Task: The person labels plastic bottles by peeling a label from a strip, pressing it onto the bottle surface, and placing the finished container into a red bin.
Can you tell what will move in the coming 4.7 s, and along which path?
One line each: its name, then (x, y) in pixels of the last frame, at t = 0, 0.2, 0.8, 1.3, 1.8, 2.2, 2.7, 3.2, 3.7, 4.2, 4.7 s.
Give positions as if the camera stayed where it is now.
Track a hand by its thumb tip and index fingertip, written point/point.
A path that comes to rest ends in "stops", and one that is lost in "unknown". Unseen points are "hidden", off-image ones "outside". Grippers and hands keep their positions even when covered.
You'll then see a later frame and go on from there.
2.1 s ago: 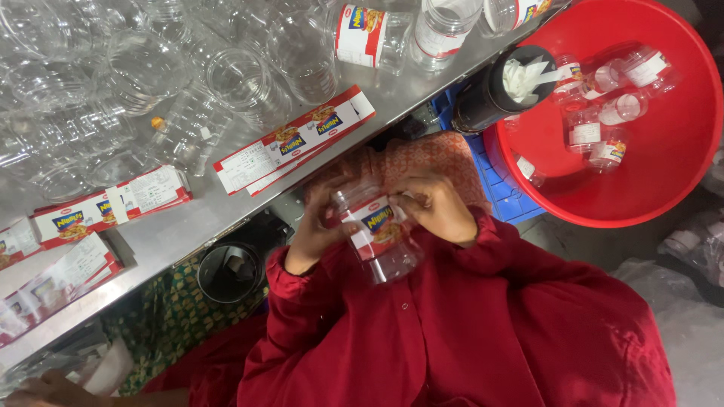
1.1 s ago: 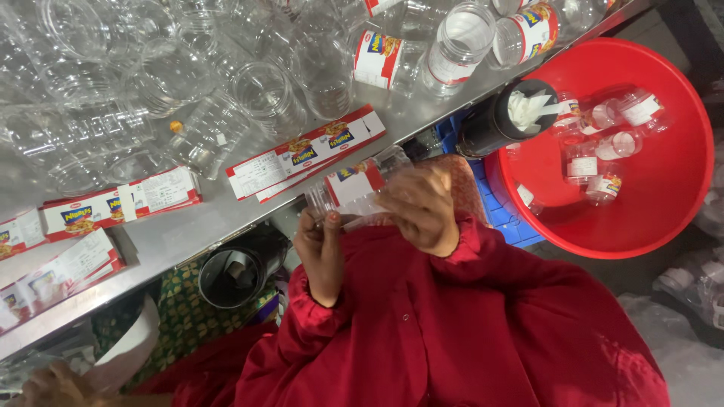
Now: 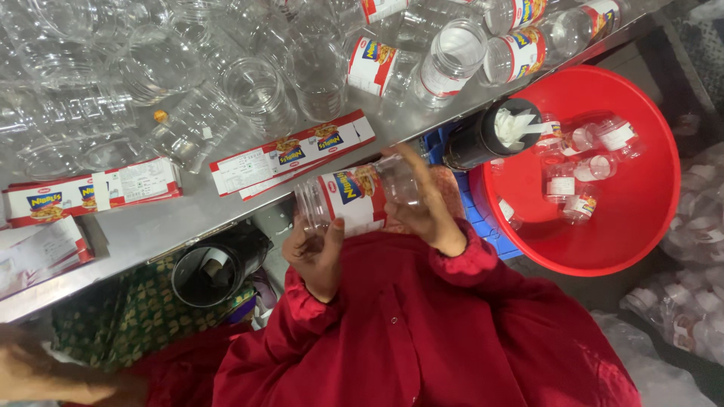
clear plastic jar: (356, 198) (418, 152) (563, 170) (559, 221) stops
red and white printed label: (354, 200) (427, 155) (566, 179) (558, 222) stops
red and white printed label: (293, 151) (293, 151) (293, 151) (298, 153) (279, 129) (27, 220) (385, 217) (395, 226) (394, 258) (377, 269) (390, 257)
left hand: (337, 220)/(332, 226) (329, 208)/(318, 185) (321, 164)/(316, 151) (320, 162)/(316, 166) (274, 160)/(273, 162) (95, 247)/(101, 258) (350, 229)/(342, 230) (357, 219)/(357, 210) (363, 230)/(363, 222) (362, 233)/(363, 225) (358, 230)/(352, 223)
right hand: (389, 208)/(405, 147) (458, 165)/(480, 130) (597, 183)/(575, 170) (459, 150)/(462, 149) (352, 175)/(344, 149) (352, 167)/(347, 146) (367, 184)/(359, 159) (371, 205)/(367, 193) (365, 219)/(368, 213) (356, 243)/(359, 216) (416, 171)/(409, 184)

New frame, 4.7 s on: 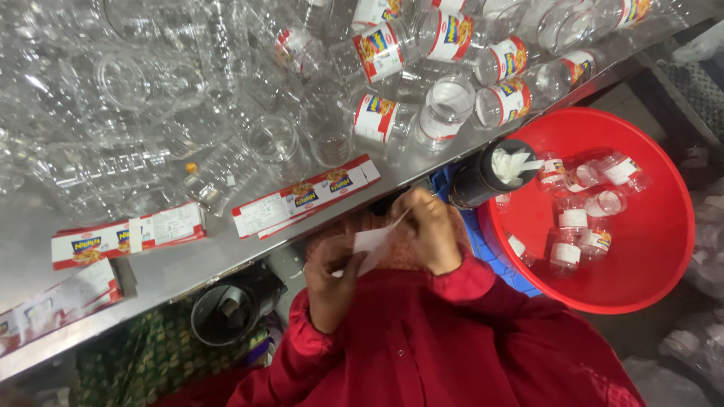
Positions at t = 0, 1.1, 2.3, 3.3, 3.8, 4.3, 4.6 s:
red and white printed label: (372, 244) (358, 226) (347, 233) (352, 235) (351, 235) (336, 220) (321, 209)
left hand: (360, 255)/(355, 248) (359, 246)/(339, 202) (356, 252)/(332, 212) (358, 264)/(346, 216) (359, 261)/(342, 217) (347, 251)/(324, 211) (325, 247)/(302, 208)
right hand: (411, 200)/(406, 211) (363, 253)/(375, 241) (377, 252)/(373, 243) (370, 263)/(367, 258) (368, 262)/(368, 256) (405, 213)/(402, 222) (494, 158)/(485, 169)

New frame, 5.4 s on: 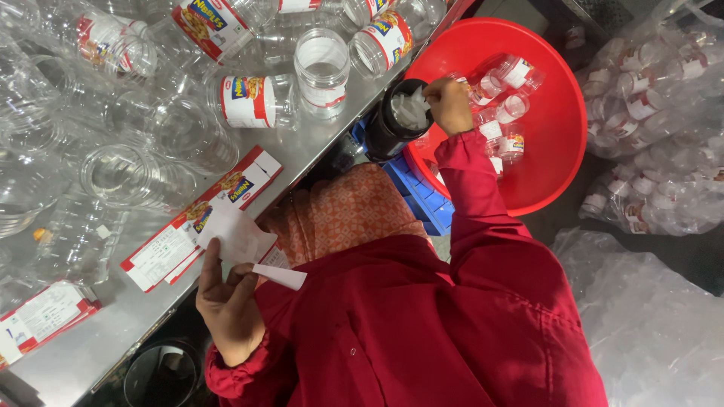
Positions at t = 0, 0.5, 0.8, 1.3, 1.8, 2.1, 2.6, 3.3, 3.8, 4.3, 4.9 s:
clear plastic jar: (130, 179) (130, 179) (130, 179) (130, 179) (130, 179) (130, 179) (130, 179) (283, 276) (307, 293) (306, 292) (313, 287)
red and white printed label: (240, 237) (242, 237) (245, 237) (253, 246) (268, 256) (289, 271) (334, 263) (352, 238) (331, 280) (323, 285) (313, 283)
left hand: (253, 276)/(218, 241) (256, 278)/(221, 240) (257, 280)/(224, 241) (247, 290)/(222, 244) (237, 295)/(226, 247) (262, 307)/(258, 260) (228, 256)/(183, 244) (265, 268)/(231, 242) (302, 299)/(274, 252) (303, 294)/(276, 254) (294, 288)/(277, 272)
right hand: (430, 100)/(424, 94) (394, 119)/(389, 119) (392, 118)/(388, 116) (413, 92)/(401, 86) (413, 84)/(406, 79) (316, 215)/(301, 219) (328, 235)/(323, 238) (349, 213)/(352, 213) (332, 257)/(330, 254) (328, 260)/(330, 257) (334, 254)/(318, 247)

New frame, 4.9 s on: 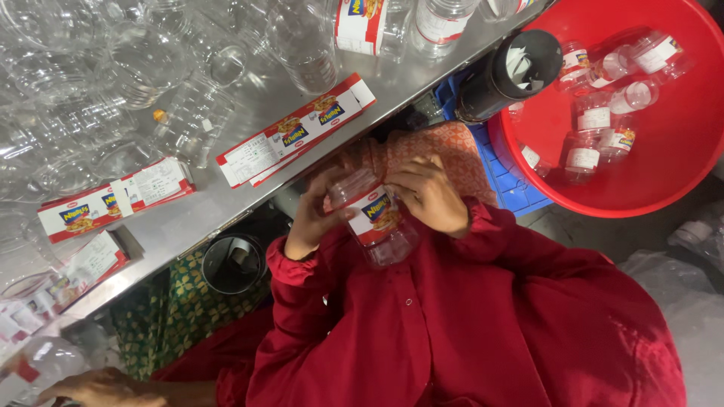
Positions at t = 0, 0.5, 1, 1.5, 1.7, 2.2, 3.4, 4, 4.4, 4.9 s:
clear plastic jar: (373, 217) (333, 171) (334, 174) (344, 182) (341, 178) (535, 29) (585, 95) stops
red and white printed label: (373, 215) (318, 174) (334, 179) (342, 187) (334, 186) (540, 48) (581, 91) stops
red and white printed label: (295, 130) (295, 130) (295, 130) (295, 130) (295, 130) (295, 130) (301, 124) (260, 157) (367, 172) (368, 184)
left hand: (353, 215)/(342, 195) (277, 193)/(290, 189) (305, 201)/(309, 201) (327, 215)/(323, 221) (331, 207)/(329, 227) (315, 170)/(292, 146) (305, 139)/(301, 141) (263, 197)/(260, 203) (352, 195)/(347, 187) (367, 190)/(367, 182)
right hand: (400, 193)/(388, 182) (366, 204)/(354, 159) (395, 213)/(364, 203) (361, 195)/(358, 181) (354, 190)/(366, 137) (557, 81)/(556, 48) (358, 154)/(352, 124) (357, 129)/(346, 108) (368, 154)/(357, 130) (361, 190)/(358, 170)

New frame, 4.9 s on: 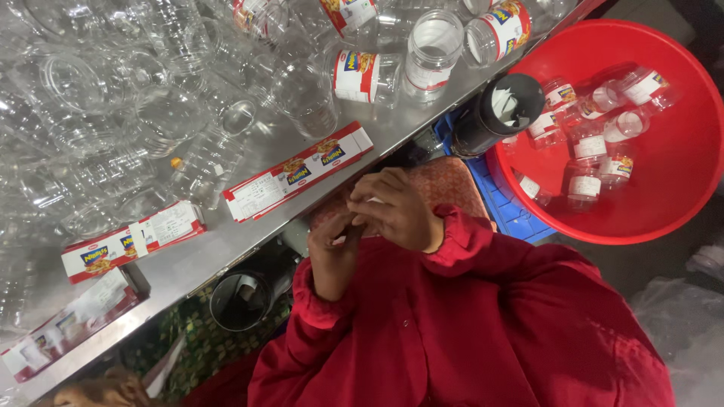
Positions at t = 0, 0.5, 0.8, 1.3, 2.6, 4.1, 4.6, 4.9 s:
clear plastic jar: (310, 104) (310, 104) (310, 104) (310, 104) (310, 104) (310, 104) (310, 104) (302, 123)
red and white printed label: (362, 217) (364, 210) (307, 203) (349, 205) (354, 208) (348, 209) (395, 226) (429, 207)
left hand: (362, 223)/(362, 215) (355, 226)/(347, 219) (300, 223)/(266, 205) (350, 230)/(335, 191) (366, 236)/(342, 200) (326, 237)/(331, 199) (338, 184)/(326, 159) (305, 133)/(293, 134)
right hand: (354, 223)/(351, 204) (418, 147)/(409, 158) (368, 224)/(357, 202) (367, 231)/(368, 205) (370, 225)/(373, 225) (490, 109)/(480, 102) (400, 200)/(393, 202) (429, 175)/(425, 182)

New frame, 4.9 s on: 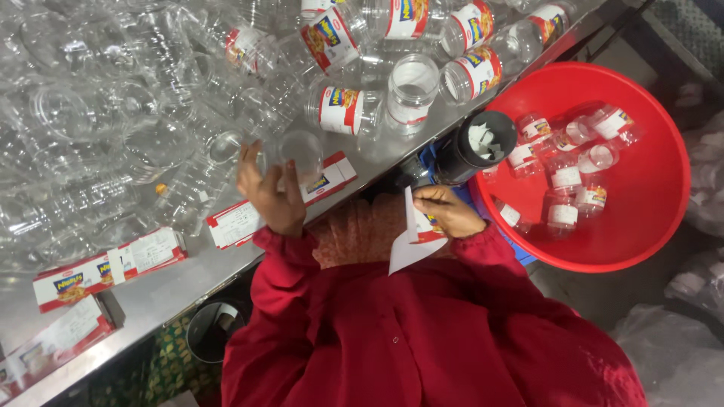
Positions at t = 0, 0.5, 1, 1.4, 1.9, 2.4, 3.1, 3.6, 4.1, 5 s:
clear plastic jar: (294, 153) (323, 223) (360, 269) (358, 270) (357, 269) (357, 269) (324, 213) (339, 222) (333, 223) (544, 111)
red and white printed label: (416, 232) (424, 213) (382, 267) (371, 266) (364, 267) (353, 266) (330, 234) (335, 225) (329, 227) (545, 109)
left hand: (297, 162)/(286, 163) (322, 201)/(283, 176) (341, 265)/(336, 229) (350, 270)/(337, 231) (348, 270)/(337, 232) (341, 273)/(334, 234) (291, 243)/(295, 239) (314, 249)/(318, 248) (319, 255)/(316, 256) (311, 215)/(282, 194)
right hand: (415, 202)/(411, 208) (430, 194)/(428, 198) (386, 246)/(385, 245) (377, 246)/(379, 243) (374, 245)/(376, 238) (374, 247)/(371, 235) (358, 253)/(355, 231) (361, 240)/(357, 228) (348, 236)/(350, 221) (569, 141)/(557, 124)

